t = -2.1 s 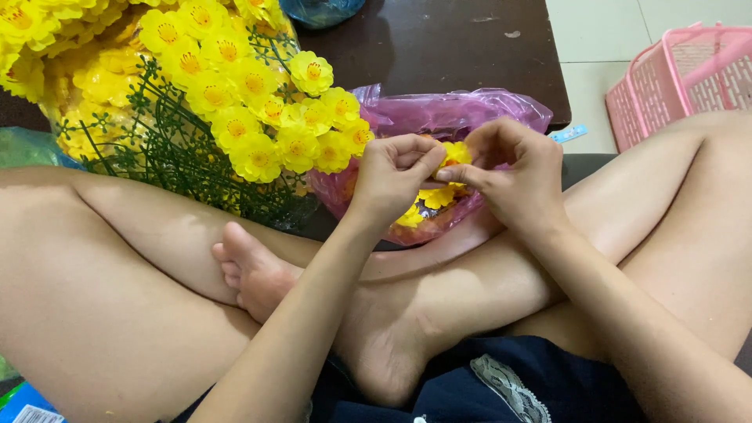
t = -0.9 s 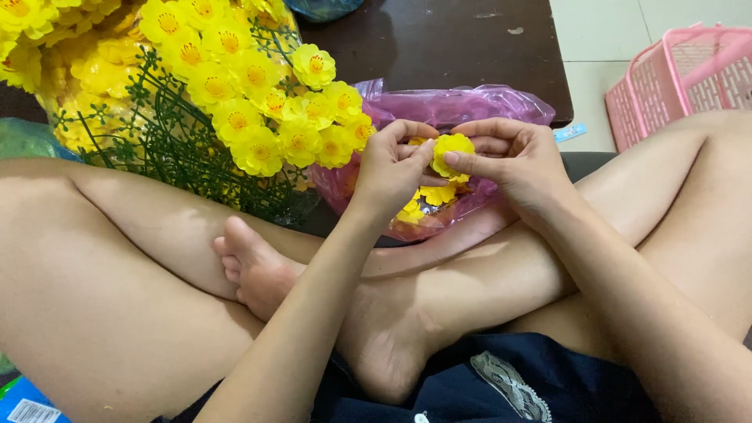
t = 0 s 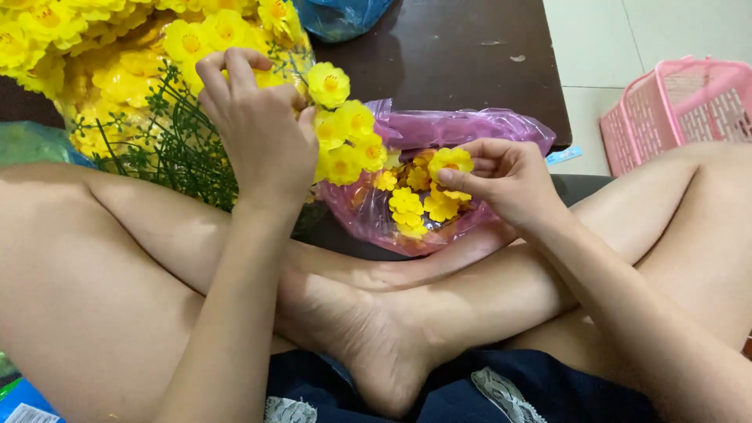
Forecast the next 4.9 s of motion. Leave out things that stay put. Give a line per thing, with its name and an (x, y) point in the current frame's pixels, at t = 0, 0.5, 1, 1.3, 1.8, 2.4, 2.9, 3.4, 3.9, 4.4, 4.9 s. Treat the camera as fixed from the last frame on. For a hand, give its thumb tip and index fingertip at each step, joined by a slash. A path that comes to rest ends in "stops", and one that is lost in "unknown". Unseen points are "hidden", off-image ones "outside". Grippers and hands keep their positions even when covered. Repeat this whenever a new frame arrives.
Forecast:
yellow artificial flower branch: (315, 120) (283, 100) (295, 99) (295, 100) (297, 104) (297, 102) (304, 103) (303, 121) stops
yellow artificial blossom: (450, 166) (328, 130) (319, 127) (321, 131) (325, 130) (322, 130) (333, 119) hidden hidden hidden hidden
left hand: (311, 108)/(301, 112) (310, 128)/(317, 125) (305, 130)/(318, 121) (305, 132)/(321, 124) (303, 132)/(317, 124) (299, 134)/(315, 123) (305, 127)/(316, 124) (398, 156)/(399, 143) (439, 176)/(445, 167) (471, 170)/(454, 176) (434, 173)/(433, 172)
right hand: (447, 180)/(444, 165) (328, 148)/(325, 121) (328, 135)/(332, 121) (320, 131)/(318, 121) (329, 130)/(325, 122) (330, 128)/(326, 122) (327, 115)/(339, 86) (490, 172)/(486, 165) (492, 184)/(484, 179) (483, 199)/(480, 183) (495, 178)/(488, 160)

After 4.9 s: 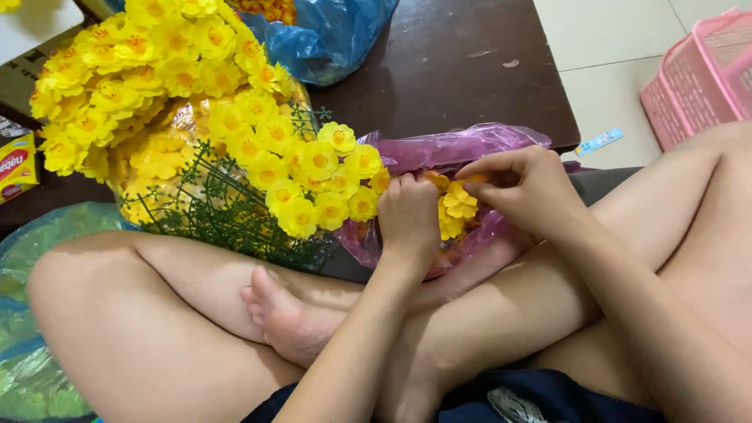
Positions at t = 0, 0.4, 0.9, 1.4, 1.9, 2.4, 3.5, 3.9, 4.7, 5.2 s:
yellow blossom with orange center: hidden (433, 185) (444, 180) (439, 181) (445, 188) (440, 185) (438, 190) (440, 188) (488, 169) (480, 176)
left hand: (421, 191)/(420, 190) (426, 188)/(420, 178) (422, 187)/(416, 182) (434, 189)/(433, 189) (433, 194)/(437, 207) (425, 186)/(428, 184) (427, 187)/(433, 184) (425, 189)/(436, 188) (416, 196)/(415, 181) (452, 202)/(449, 192)
right hand: (472, 192)/(462, 176) (455, 190)/(450, 177) (454, 192)/(453, 181) (452, 193)/(449, 184) (453, 201)/(458, 191) (449, 184)/(439, 168) (440, 198)/(442, 185) (440, 199)/(443, 191) (469, 174)/(476, 155) (489, 171)/(486, 167)

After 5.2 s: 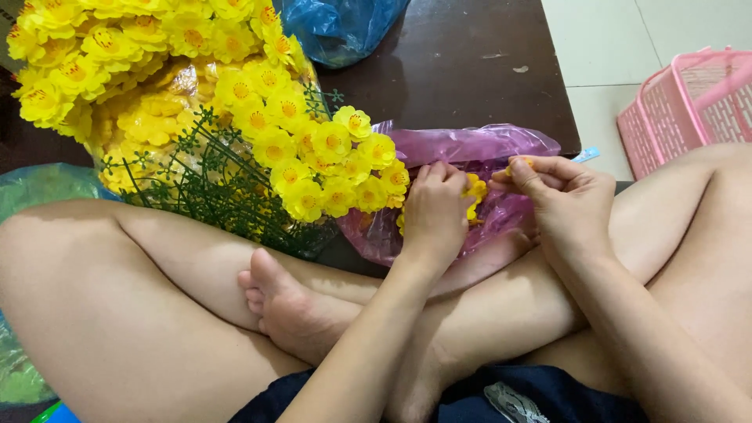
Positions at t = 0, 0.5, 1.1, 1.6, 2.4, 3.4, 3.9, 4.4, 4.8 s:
yellow blossom with orange center: (508, 173) (501, 170) (504, 169) (515, 169) (509, 173) (477, 175) (484, 174) (521, 167) (513, 168)
yellow fabric petal layer: hidden (469, 189) (471, 186) (465, 188) (472, 187) (477, 177) (484, 175) (521, 169) (513, 169)
left hand: (468, 197)/(466, 187) (463, 192)/(456, 179) (458, 190)/(462, 172) (446, 194)/(447, 171) (458, 182)/(456, 178) (465, 176)/(470, 170) (457, 173)/(467, 157) (443, 203)/(434, 186) (450, 185)/(447, 177)
right hand: (518, 168)/(514, 164) (480, 193)/(497, 156) (474, 195)/(496, 154) (479, 189)/(505, 157) (484, 185)/(495, 159) (470, 193)/(480, 188) (452, 192)/(472, 146) (499, 164)/(511, 146) (496, 167)/(508, 152)

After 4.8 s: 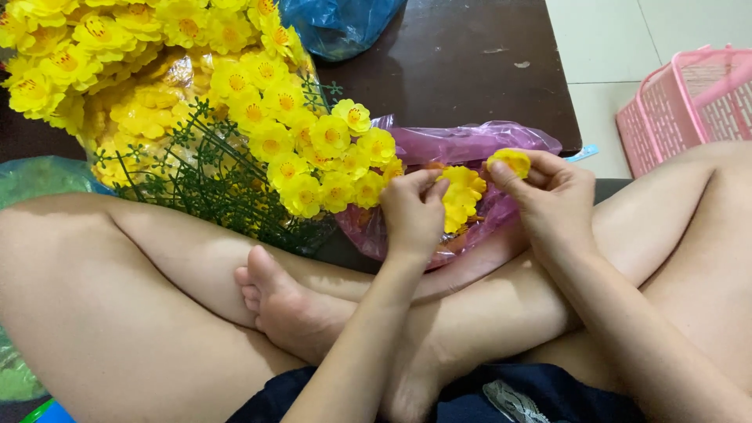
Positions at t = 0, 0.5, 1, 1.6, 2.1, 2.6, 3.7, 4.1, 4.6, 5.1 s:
yellow blossom with orange center: (509, 163) (508, 160) (521, 158) (511, 156) (513, 154) (464, 183) (477, 172) (473, 171) (469, 168) (480, 163)
yellow fabric petal layer: hidden (463, 184) (473, 176) (471, 180) (468, 176) (462, 162) (477, 174) (473, 172) hidden hidden
left hand: (445, 181)/(442, 173) (466, 184)/(445, 175) (451, 158)/(449, 167) (467, 178)/(455, 171) (469, 177)/(461, 170) (448, 166)/(446, 162) (460, 165)/(473, 173) (445, 142)/(468, 159) (432, 145)/(431, 153) (344, 122)/(350, 126)
right hand: (492, 163)/(504, 148) (475, 181)/(501, 145) (487, 169)/(513, 144) (489, 169)/(501, 138) (495, 161)/(503, 138) (455, 196)/(464, 169) (473, 181)/(491, 168) (461, 173)/(473, 155) (473, 168)/(475, 158) (479, 155)/(474, 152)

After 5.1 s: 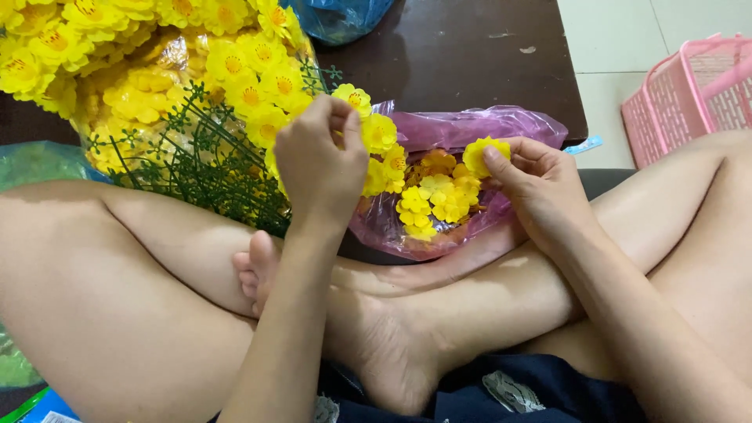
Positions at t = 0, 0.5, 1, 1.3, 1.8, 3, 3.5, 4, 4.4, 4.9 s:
yellow artificial flower branch: (294, 112) (318, 119) (321, 117) (342, 130) (348, 156) (359, 168) (358, 167) (359, 165) (352, 167) (361, 172)
yellow blossom with orange center: (486, 156) (485, 155) (474, 157) (424, 167) (376, 172) (364, 162) (369, 157) (361, 149) (351, 153) (354, 156)
left hand: (348, 115)/(354, 118) (321, 91)/(300, 99) (306, 83)/(302, 91) (345, 109)/(343, 107) (359, 138)/(360, 129) (361, 150)/(368, 146) (354, 151)/(370, 148) (344, 154)/(359, 143) (337, 146)/(354, 140) (336, 151)/(350, 153)
right hand: (485, 148)/(481, 145) (484, 160)/(478, 148) (469, 161)/(468, 145) (412, 181)/(414, 157) (376, 179)/(375, 164) (371, 161)/(371, 156) (370, 155)/(373, 150) (361, 144)/(367, 144) (348, 151)/(357, 152) (353, 149)/(362, 151)

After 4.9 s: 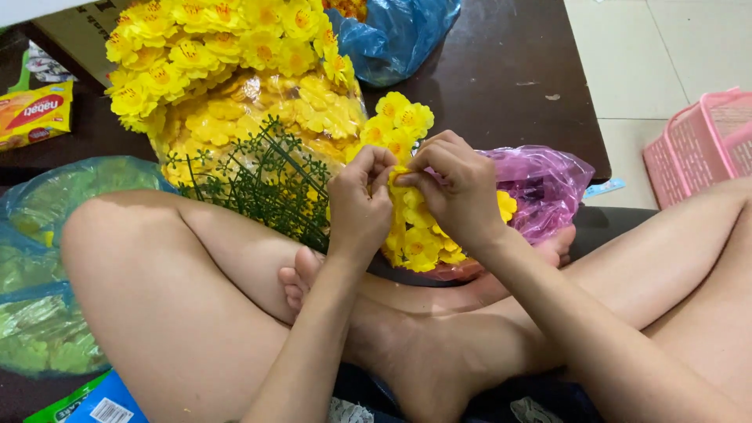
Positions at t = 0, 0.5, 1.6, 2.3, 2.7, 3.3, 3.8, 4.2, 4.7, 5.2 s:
right hand: (402, 170)/(410, 172) (405, 181)/(416, 175) (410, 173)/(420, 173) (407, 172)/(415, 171) (410, 170)/(418, 167) (399, 172)/(408, 166) (400, 170)/(405, 168) (403, 171)/(409, 169) (410, 172)/(425, 173) (408, 172)/(422, 178)

